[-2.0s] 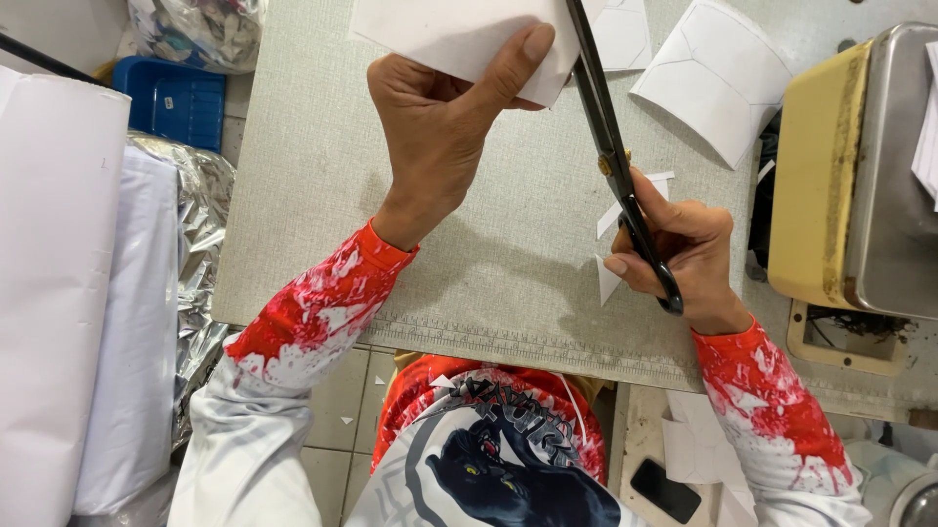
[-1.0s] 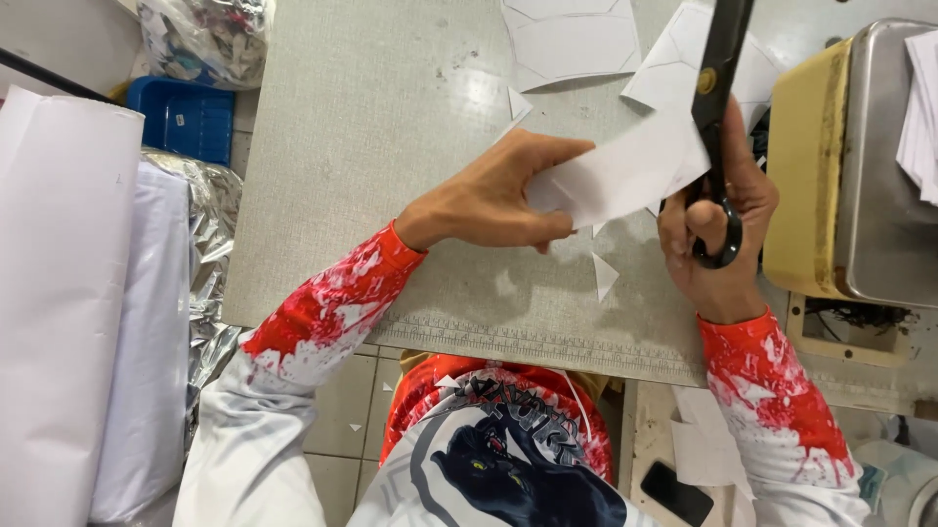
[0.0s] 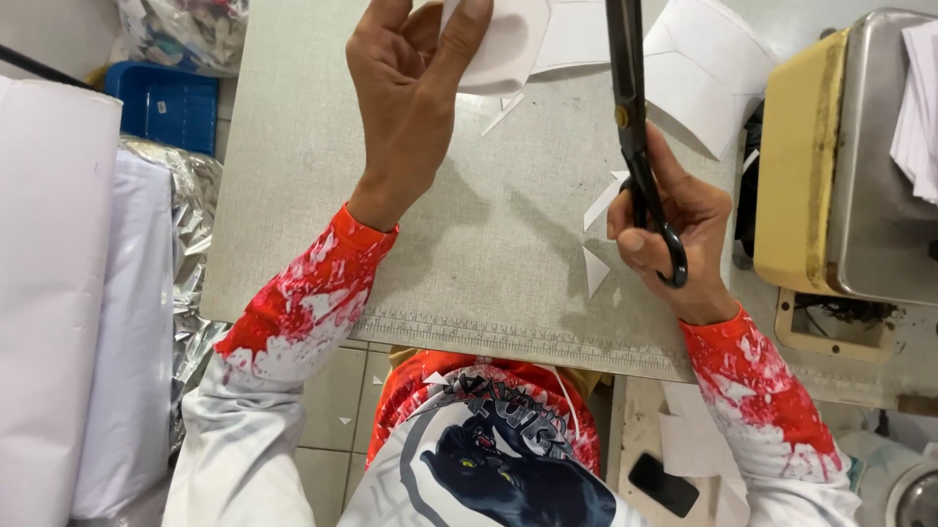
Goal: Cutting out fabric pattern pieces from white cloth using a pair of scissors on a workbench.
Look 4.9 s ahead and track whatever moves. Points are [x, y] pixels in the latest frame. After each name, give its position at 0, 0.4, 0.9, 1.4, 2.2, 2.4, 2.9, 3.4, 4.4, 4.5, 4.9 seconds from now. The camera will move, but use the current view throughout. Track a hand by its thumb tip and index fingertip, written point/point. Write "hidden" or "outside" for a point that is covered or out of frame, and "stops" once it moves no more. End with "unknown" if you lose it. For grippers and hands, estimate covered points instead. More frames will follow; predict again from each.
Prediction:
large black scissors: [629, 120] [602, 141] [601, 142] [603, 138] [602, 140] [601, 140] [600, 140] [617, 117] [593, 152] [595, 148] [601, 141]
white pattern piece with tapered ends: [506, 44] [506, 40] [521, 46] [524, 49] [525, 50] [526, 50] [524, 48] outside outside [482, 11] [507, 37]
left hand: [487, 8]/outside [486, 8]/outside [508, 26]/[492, 4] [511, 27]/[494, 12] [510, 28]/outside [511, 27]/outside [509, 24]/outside outside/[483, 5] outside outside [520, 18]/outside
right hand: [625, 240]/[647, 130] [610, 262]/[619, 147] [603, 259]/[619, 148] [604, 255]/[622, 146] [597, 250]/[620, 149] [594, 247]/[619, 149] [590, 242]/[617, 152] [601, 221]/[635, 131] [617, 272]/[614, 155] [617, 268]/[616, 152] [615, 258]/[620, 147]

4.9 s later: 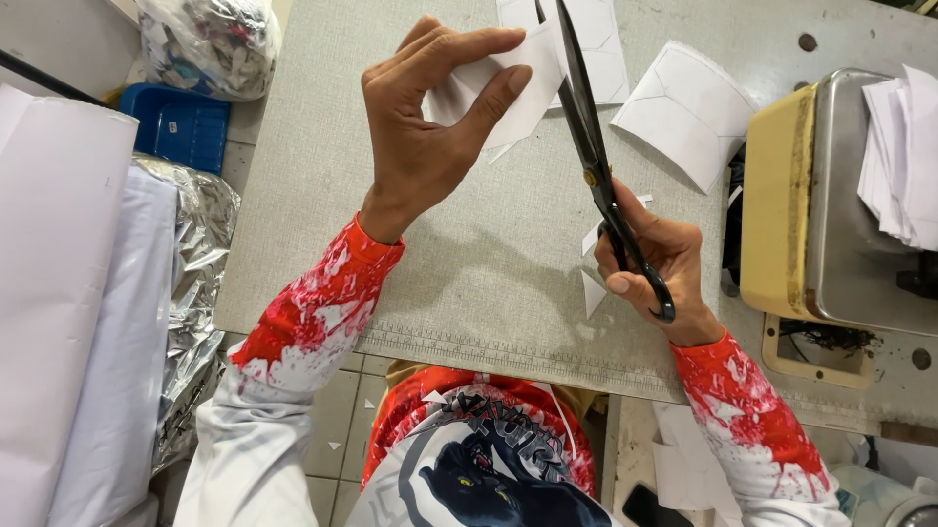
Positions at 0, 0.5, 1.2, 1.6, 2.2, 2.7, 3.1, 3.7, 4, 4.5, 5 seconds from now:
large black scissors: [596, 176] [595, 176] [596, 175] [596, 174] [612, 160] [682, 136] [742, 135] [679, 142] [617, 166] [590, 183] [588, 186]
white pattern piece with tapered ends: [516, 85] [518, 93] [522, 97] [521, 97] [521, 124] [575, 216] [634, 160] [561, 121] [500, 77] [489, 69] [477, 68]
left hand: [528, 69]/[517, 36] [538, 78]/[524, 44] [540, 84]/[526, 51] [538, 84]/[525, 51] [530, 109]/[547, 80] [606, 191]/[589, 109] [616, 255]/[603, 232] [568, 148]/[561, 103] [525, 98]/[479, 27] [510, 85]/[454, 2] [494, 71]/[439, 16]
right hand: [609, 283]/[613, 182] [607, 283]/[613, 182] [603, 278]/[614, 183] [598, 277]/[613, 185] [600, 263]/[632, 172] [633, 219]/[698, 151] [686, 194]/[760, 142] [631, 228]/[692, 158] [609, 276]/[634, 178] [600, 292]/[610, 190] [600, 295]/[607, 193]

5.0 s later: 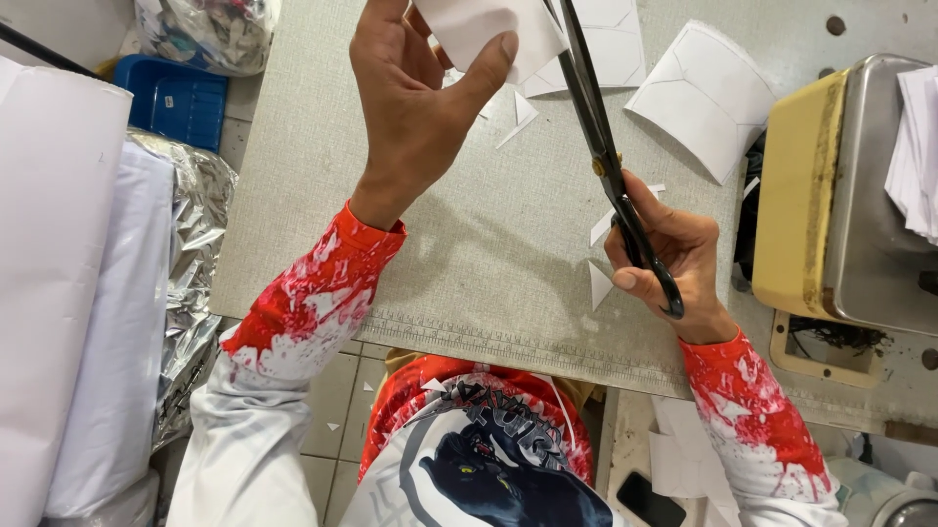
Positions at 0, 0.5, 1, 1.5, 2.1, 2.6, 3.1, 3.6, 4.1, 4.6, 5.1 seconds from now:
white pattern piece with tapered ends: [495, 32] [497, 38] [502, 44] [502, 47] [500, 49] [502, 49] [502, 52] [513, 56] [512, 42] stops
left hand: [513, 36]/outside [520, 44]/outside [523, 49]/outside [523, 46]/[464, 31] [522, 47]/[468, 22] [523, 48]/[470, 18] [526, 51]/[474, 21] [539, 66]/[498, 18] [541, 67]/outside [543, 70]/outside [545, 73]/outside
right hand: [614, 280]/[625, 174] [611, 279]/[622, 176] [607, 277]/[621, 175] [599, 271]/[620, 178] [597, 267]/[620, 179] [594, 264]/[617, 182] [594, 263]/[618, 178] [597, 260]/[623, 175] [592, 258]/[617, 177] stops

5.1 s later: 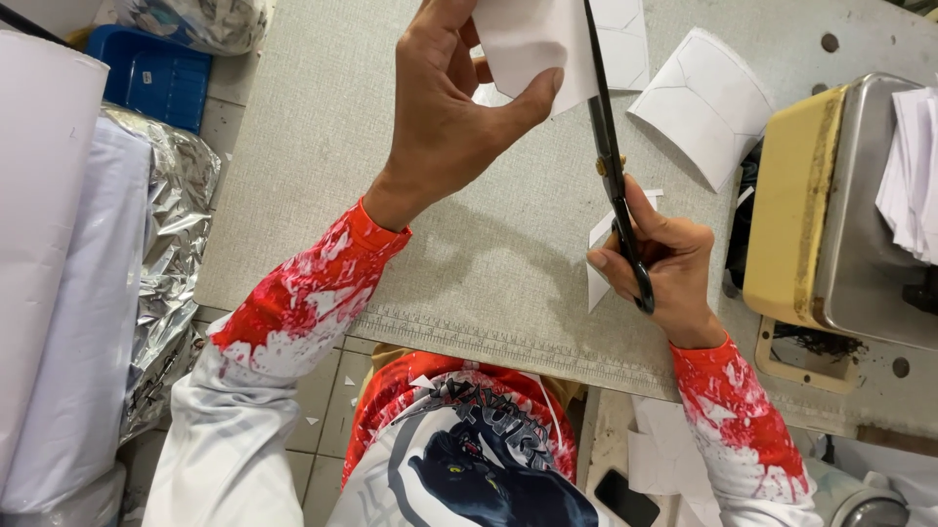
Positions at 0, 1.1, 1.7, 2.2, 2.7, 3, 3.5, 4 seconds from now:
large black scissors: [610, 167] [544, 183] [530, 171] stops
white pattern piece with tapered ends: [536, 47] outside outside [482, 24] [500, 44] [524, 42] [628, 131] [604, 91]
left hand: [563, 74]/outside outside outside [485, 30]/outside [500, 53]/outside [529, 54]/outside [617, 151]/[624, 58] [569, 78]/[570, 50]
right hand: [590, 258]/[625, 180] [583, 267]/[573, 211] [682, 325]/[725, 277] [600, 175]/[602, 176] [603, 178]/[601, 181] [599, 178]/[601, 181] [622, 172]/[644, 124] [659, 167]/[649, 193]

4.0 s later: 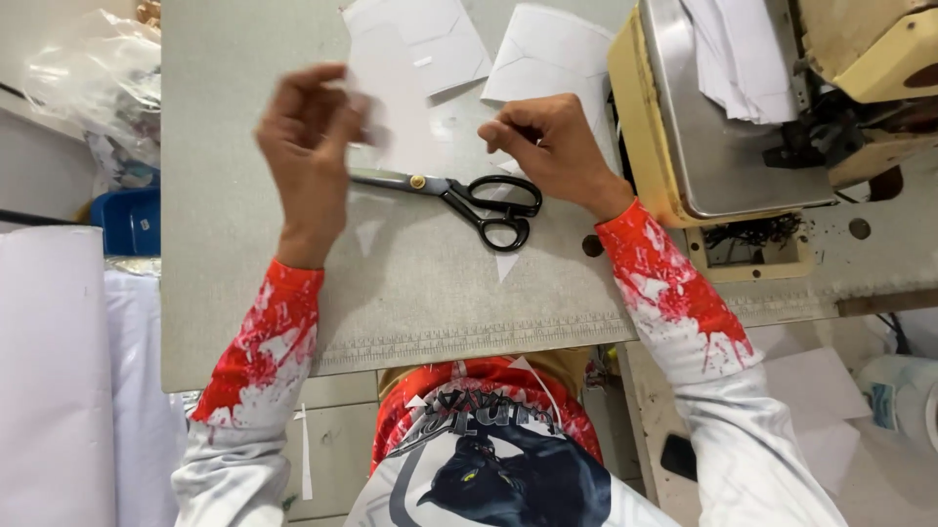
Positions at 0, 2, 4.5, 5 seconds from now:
right hand: [476, 135]/[491, 159] [585, 314]/[591, 275] [571, 419]/[582, 427] [577, 426]/[575, 427]

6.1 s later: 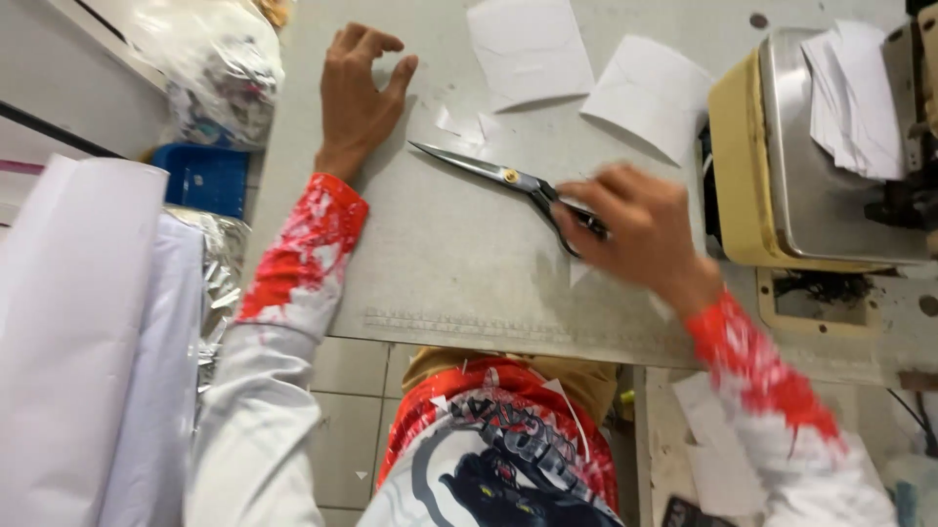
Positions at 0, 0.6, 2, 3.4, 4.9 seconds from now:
squarish white piece with pencil lines: [529, 50] [489, 66] [470, 70] [482, 78] [482, 78]
left hand: [412, 58]/[398, 51] [426, 57]/[415, 35] [436, 102]/[445, 80] [448, 95]/[432, 62] [446, 104]/[437, 64]
right hand: [554, 206]/[559, 195] [486, 119]/[477, 96] [445, 193]/[437, 172] [447, 193]/[439, 169] [454, 190]/[449, 164]

